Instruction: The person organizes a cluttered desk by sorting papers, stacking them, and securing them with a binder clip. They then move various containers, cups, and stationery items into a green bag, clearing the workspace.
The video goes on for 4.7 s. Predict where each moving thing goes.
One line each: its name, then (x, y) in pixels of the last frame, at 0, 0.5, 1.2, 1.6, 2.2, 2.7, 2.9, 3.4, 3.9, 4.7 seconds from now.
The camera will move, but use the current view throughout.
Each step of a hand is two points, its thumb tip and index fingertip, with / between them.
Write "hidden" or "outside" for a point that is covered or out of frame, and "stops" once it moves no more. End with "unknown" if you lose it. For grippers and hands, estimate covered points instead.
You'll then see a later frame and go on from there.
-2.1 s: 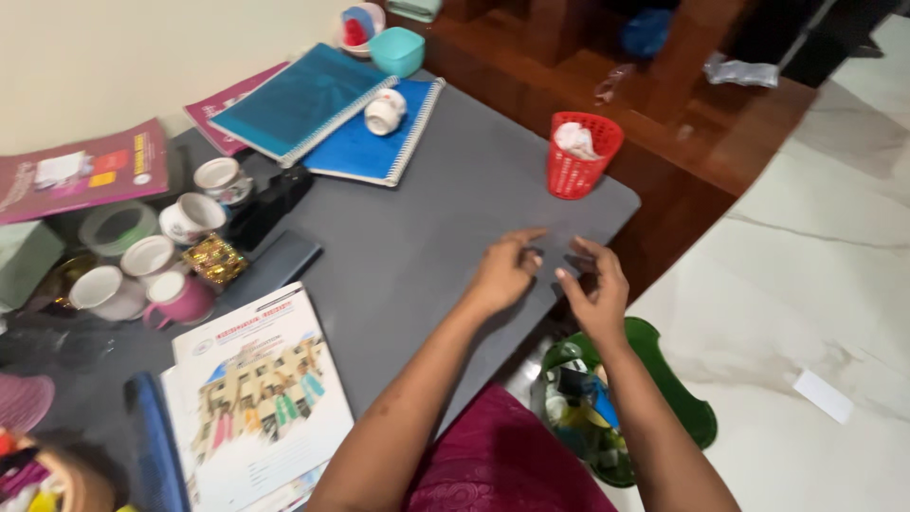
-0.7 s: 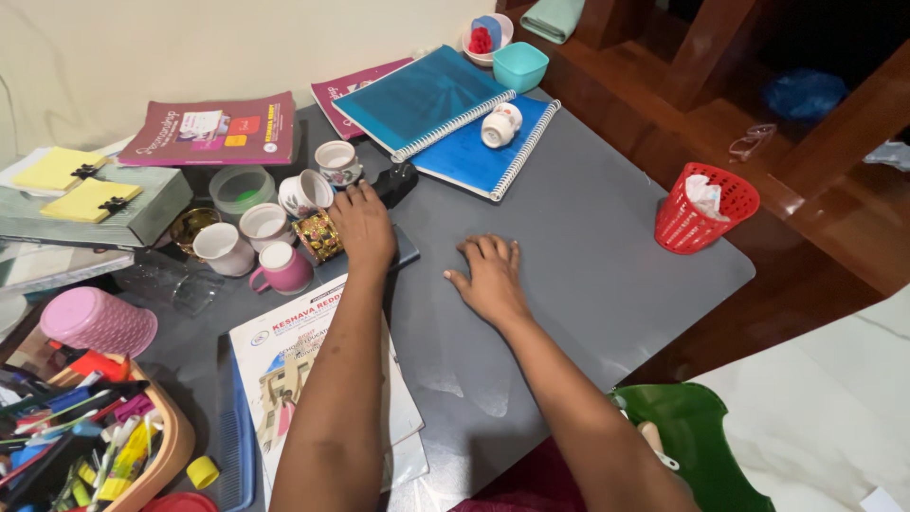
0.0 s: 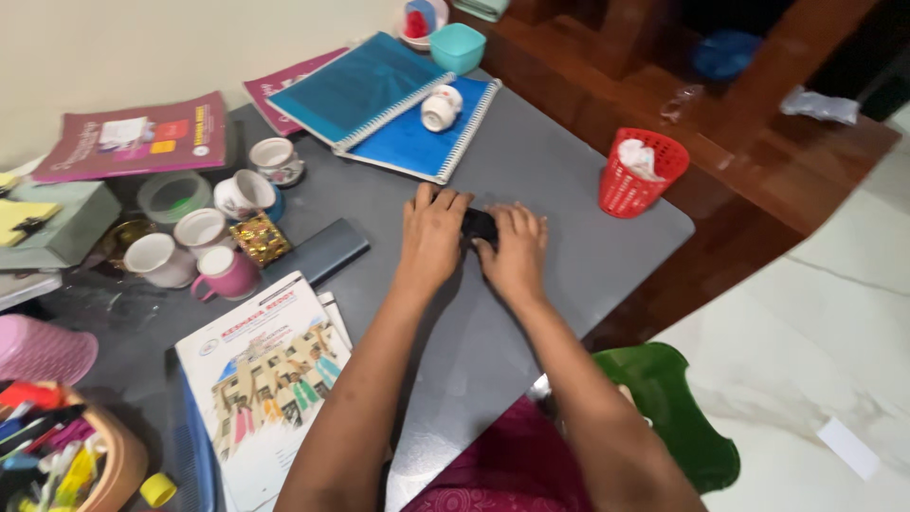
black stapler: (471, 225) (642, 295) hidden hidden hidden hidden hidden hidden hidden hidden
pink mug: (226, 273) (226, 273) (226, 273) (226, 273) (226, 273) (215, 272) (202, 268) (400, 247) (594, 283) (588, 432)
left hand: (458, 229)/(468, 194) (593, 285)/(611, 256) (639, 354)/(654, 344) (578, 260)/(594, 249) (297, 237)/(302, 225) (238, 273)/(195, 246) (225, 271)/(175, 243) (413, 259)/(378, 216) (580, 298)/(584, 254) (646, 341)/(660, 307)
right hand: (476, 243)/(489, 207) (638, 315)/(661, 292) (661, 386)/(670, 377) (648, 305)/(648, 297) (430, 271)/(427, 243) (362, 275)/(358, 252) (363, 280)/(362, 265) (402, 269)/(399, 217) (581, 298)/(602, 248) (653, 342)/(685, 313)

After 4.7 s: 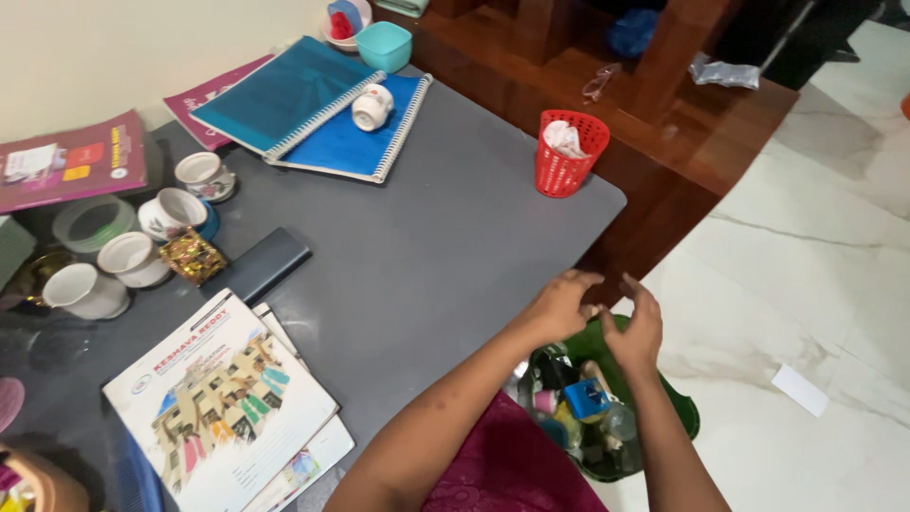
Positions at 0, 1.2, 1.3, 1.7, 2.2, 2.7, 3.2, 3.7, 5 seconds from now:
bunch of thin gold bangles: (45, 277) (45, 277) (45, 277) (45, 277) (29, 278) (25, 244) (20, 203) (419, 223) hidden
left hand: (591, 308)/(600, 274) (153, 297)/(137, 284) (167, 293)/(150, 281) (142, 277)/(122, 269) (62, 255)/(52, 275) (57, 276)/(44, 282) (9, 220)/outside (393, 228)/(393, 223) (500, 243)/(510, 223)
right hand: (601, 309)/(626, 276) (285, 263)/(265, 227) (284, 262)/(264, 227) (278, 263)/(248, 234) (269, 261)/(236, 236) (268, 261)/(240, 234) (253, 251)/(246, 218) (404, 244)/(417, 198) (524, 249)/(530, 230)

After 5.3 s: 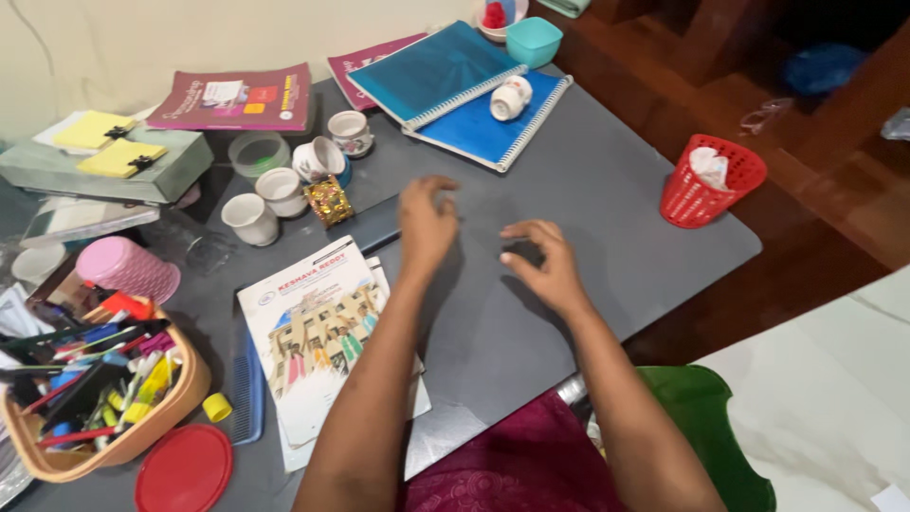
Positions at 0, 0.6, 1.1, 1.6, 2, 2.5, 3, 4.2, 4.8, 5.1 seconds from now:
wide ornate gold bangle: (328, 202) (315, 193) (475, 222) (492, 234) (592, 266) (745, 389) hidden hidden hidden hidden
white floral teacup: (318, 159) (318, 159) (318, 159) (318, 159) (318, 159) (318, 159) (318, 159) (320, 159) (314, 148) (368, 146)
left hand: (446, 204)/(453, 187) (343, 202)/(322, 169) (457, 206)/(464, 194) (487, 215)/(480, 210) (589, 253)/(584, 240) (749, 386)/(741, 367) (731, 402)/(728, 384) (365, 178)/(352, 154) (315, 153)/(310, 151) (377, 158)/(364, 151)
right hand: (505, 258)/(508, 236) (450, 268)/(448, 246) (462, 255)/(495, 195) (490, 257)/(514, 210) (591, 290)/(625, 242) (759, 419)/(786, 366) (737, 429)/(753, 378) (486, 228)/(495, 211) (486, 221)/(494, 205) (486, 219)/(494, 204)

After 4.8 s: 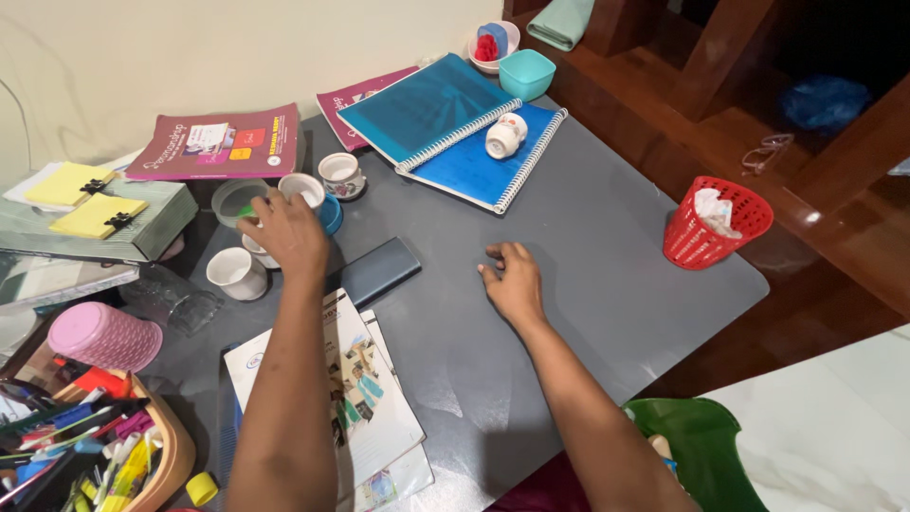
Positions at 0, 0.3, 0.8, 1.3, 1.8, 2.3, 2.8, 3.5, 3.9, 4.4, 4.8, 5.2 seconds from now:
white floral teacup: (300, 193) (357, 190) (372, 198) stops
round blue lid: (327, 215) (327, 215) (312, 212) (374, 171) (617, 298) (771, 433) outside stops
clear round plastic container: (239, 202) (239, 202) (239, 202) (239, 202) (239, 202) (239, 202) (239, 202) (239, 202) (239, 202) (240, 206) (259, 184) (449, 248)
small green cap: (246, 212) (246, 212) (246, 212) (246, 212) (246, 212) (246, 212) (246, 212) (246, 212) (246, 212) (246, 212) (356, 232) (465, 252)
left hand: (301, 203)/(296, 202) (366, 206)/(352, 199) (335, 228)/(326, 220) (386, 200)/(377, 187) (591, 321)/(606, 316) (737, 441)/(759, 446) (706, 395)/(744, 393) (469, 244)/(475, 233) (362, 229)/(365, 220) (291, 222)/(279, 216) (281, 206)/(276, 190) (423, 249)/(419, 232)
right hand: (483, 268)/(490, 252) (482, 267)/(489, 251) (483, 266)/(489, 251) (489, 257)/(497, 243) (637, 301)/(645, 281) (827, 449)/(824, 432) (784, 452)/(780, 452) (564, 274)/(565, 268) (441, 269)/(448, 250) (435, 260)/(443, 239) (434, 259)/(448, 229) (437, 262)/(466, 209)

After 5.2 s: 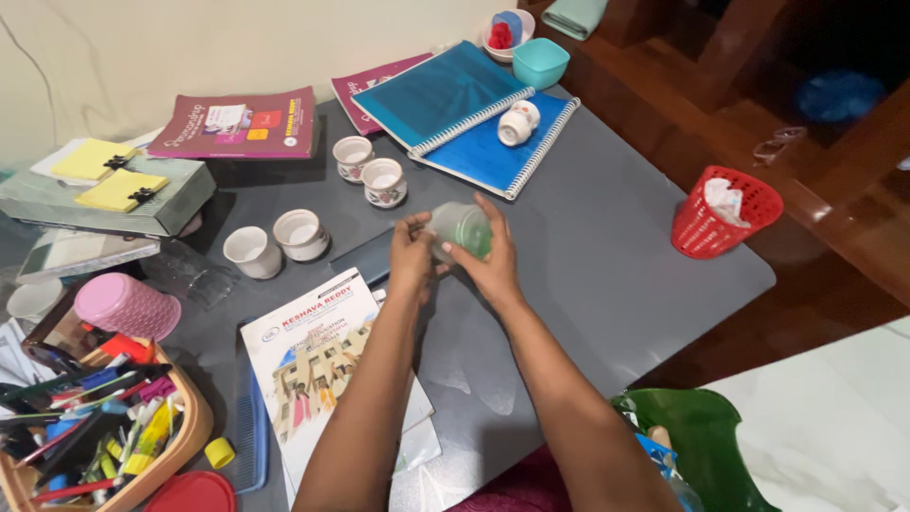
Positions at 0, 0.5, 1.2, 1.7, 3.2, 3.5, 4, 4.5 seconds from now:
clear round plastic container: (461, 232) (585, 257) (762, 460) outside hidden hidden hidden hidden
small green cap: (475, 238) (471, 229) (471, 229) (471, 229) (614, 298) (717, 379) hidden hidden
left hand: (433, 233)/(430, 217) (546, 250)/(548, 224) (733, 445)/(754, 413) (656, 307)/(665, 289) (619, 308)/(620, 281) (720, 392)/(717, 364) (744, 410)/(747, 383) (581, 259)/(585, 248)
right hand: (448, 246)/(478, 194) (570, 270)/(609, 219) (763, 440)/(791, 411) (729, 373)/(750, 350) (606, 316)/(623, 264) (702, 398)/(730, 337) (743, 439)/(778, 387) (664, 350)/(680, 314)

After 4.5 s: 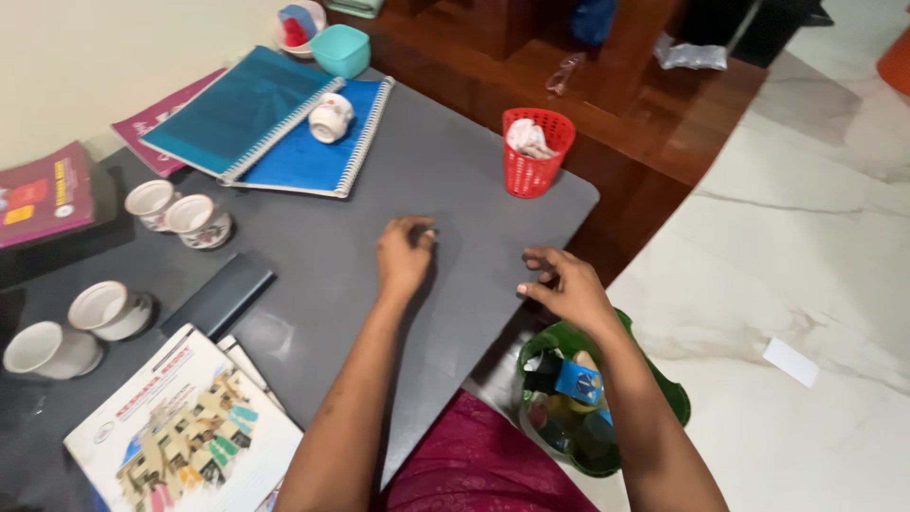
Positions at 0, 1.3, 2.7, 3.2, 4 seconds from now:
teal square plastic bowl: (340, 50) (338, 32) (330, 101) (257, 198) (256, 207)
pink bowl with blue and red items: (299, 27) (299, 27) (255, 115) (186, 270) (186, 270)
teal spiral notebook: (242, 112) (242, 112) (242, 112) (242, 112) (241, 89)
left hand: (428, 233)/(428, 222) (312, 145)/(279, 126) (193, 153)/(167, 143) (224, 168)/(212, 160) (311, 194)/(291, 168)
right hand: (524, 291)/(528, 252) (340, 69)/(334, 40) (298, 142)/(290, 133) (270, 216)/(246, 180) (219, 154)/(209, 151)

